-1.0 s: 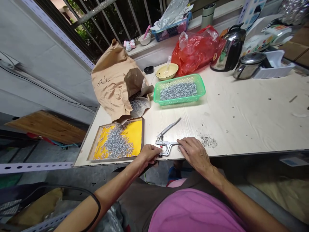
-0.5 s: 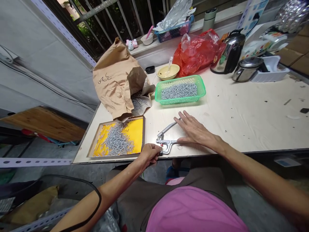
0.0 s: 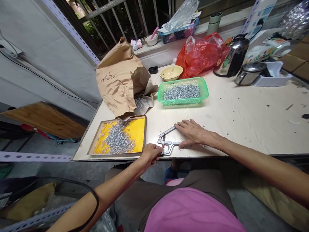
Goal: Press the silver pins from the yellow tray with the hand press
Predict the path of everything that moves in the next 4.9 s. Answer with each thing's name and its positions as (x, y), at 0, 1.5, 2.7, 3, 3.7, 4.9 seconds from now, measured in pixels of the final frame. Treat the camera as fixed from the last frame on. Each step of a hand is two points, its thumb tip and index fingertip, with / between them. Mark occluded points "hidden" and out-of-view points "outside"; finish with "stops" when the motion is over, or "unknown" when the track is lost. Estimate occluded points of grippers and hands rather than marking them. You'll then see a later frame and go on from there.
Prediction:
silver hand press pliers: (168, 142) (176, 136) (168, 143) (167, 144) (165, 147) (166, 142)
left hand: (164, 149)/(161, 153) (177, 141)/(175, 133) (194, 161)/(190, 150) unknown
right hand: (180, 147)/(175, 126) (181, 139)/(181, 134) (156, 149)/(159, 152) (151, 135)/(148, 134) (179, 144)/(174, 131) (180, 149)/(178, 138)

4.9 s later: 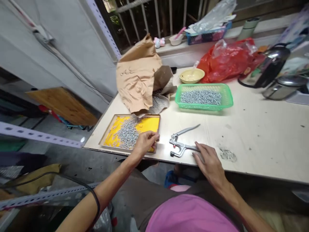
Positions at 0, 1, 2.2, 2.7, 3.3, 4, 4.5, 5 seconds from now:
silver hand press pliers: (182, 145) (184, 143) (184, 145) (182, 146) (185, 147) (188, 148) stops
small silver pin: (158, 135) (174, 148) (175, 152) (175, 152) (174, 152) hidden hidden hidden
left hand: (158, 135)/(158, 138) (177, 147)/(174, 151) (178, 152)/(172, 156) (177, 152)/(172, 156) (177, 150)/(172, 154) (197, 159)/(196, 140) (198, 158)/(194, 147) (198, 155)/(192, 146)
right hand: (196, 155)/(195, 143) (199, 151)/(195, 144) (197, 150)/(198, 131) (195, 155)/(190, 130) (198, 152)/(199, 143) (200, 156)/(196, 141) (199, 152)/(199, 150) (199, 154)/(196, 143)

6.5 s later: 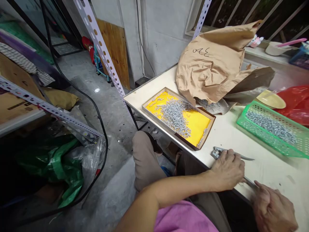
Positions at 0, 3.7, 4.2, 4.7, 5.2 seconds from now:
silver hand press pliers: (232, 166) hidden hidden (237, 164) (245, 166)

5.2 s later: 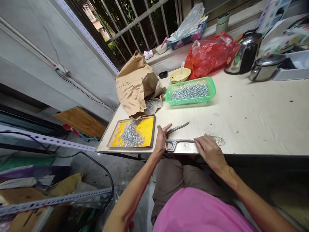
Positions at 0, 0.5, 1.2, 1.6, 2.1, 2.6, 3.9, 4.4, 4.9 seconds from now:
silver hand press pliers: (175, 140) (174, 140) (173, 140) (171, 139) (167, 141) stops
small silver pin: hidden hidden hidden (165, 145) (160, 140) (160, 142) hidden hidden hidden
left hand: (159, 127)/(173, 125) (166, 138)/(165, 142) (169, 146)/(166, 150) (164, 145)/(163, 150) (161, 138)/(159, 142) (162, 144)/(161, 143) (180, 101)/(180, 97) (135, 125)/(137, 126) (135, 126)/(137, 127)
right hand: (197, 143)/(193, 141) (195, 141)/(191, 138) (194, 142)/(191, 138) (194, 141)/(190, 139) (192, 141)/(190, 138) (192, 140)/(191, 138) (198, 145)/(190, 143) (196, 149)/(187, 143) unknown

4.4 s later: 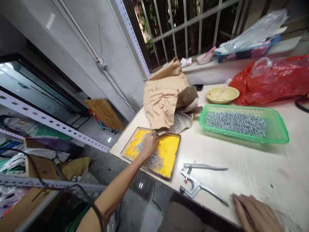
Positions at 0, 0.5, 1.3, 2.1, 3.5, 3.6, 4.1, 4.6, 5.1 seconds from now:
silver hand press pliers: (197, 183) (197, 183) (209, 175) (217, 175) (219, 179) (220, 181) (222, 185) (222, 185) (225, 186)
small silver pin: hidden hidden (196, 175) (206, 181) (206, 185) (209, 191) (211, 194) stops
left hand: (158, 140)/(159, 141) (157, 141)/(158, 141) (199, 177)/(195, 179) (211, 180)/(203, 184) (210, 185)/(204, 191) (211, 188)/(206, 194) (214, 194)/(208, 196) (217, 194)/(209, 196) (218, 193)/(209, 196)

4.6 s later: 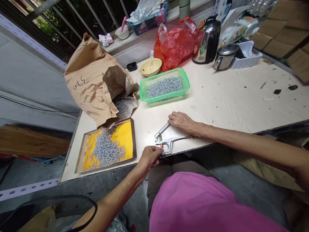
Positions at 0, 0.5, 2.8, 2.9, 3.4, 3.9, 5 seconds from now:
silver hand press pliers: (168, 140) (168, 140) (159, 143) (158, 144) (155, 145) (155, 143) (157, 137)
left hand: (165, 149)/(161, 154) (165, 148)/(161, 154) (181, 153)/(178, 141) (179, 153)/(176, 141) (110, 139)/(113, 138) (109, 136)/(112, 136) (152, 144)/(152, 148)
right hand: (172, 122)/(171, 124) (180, 143)/(176, 130) unknown

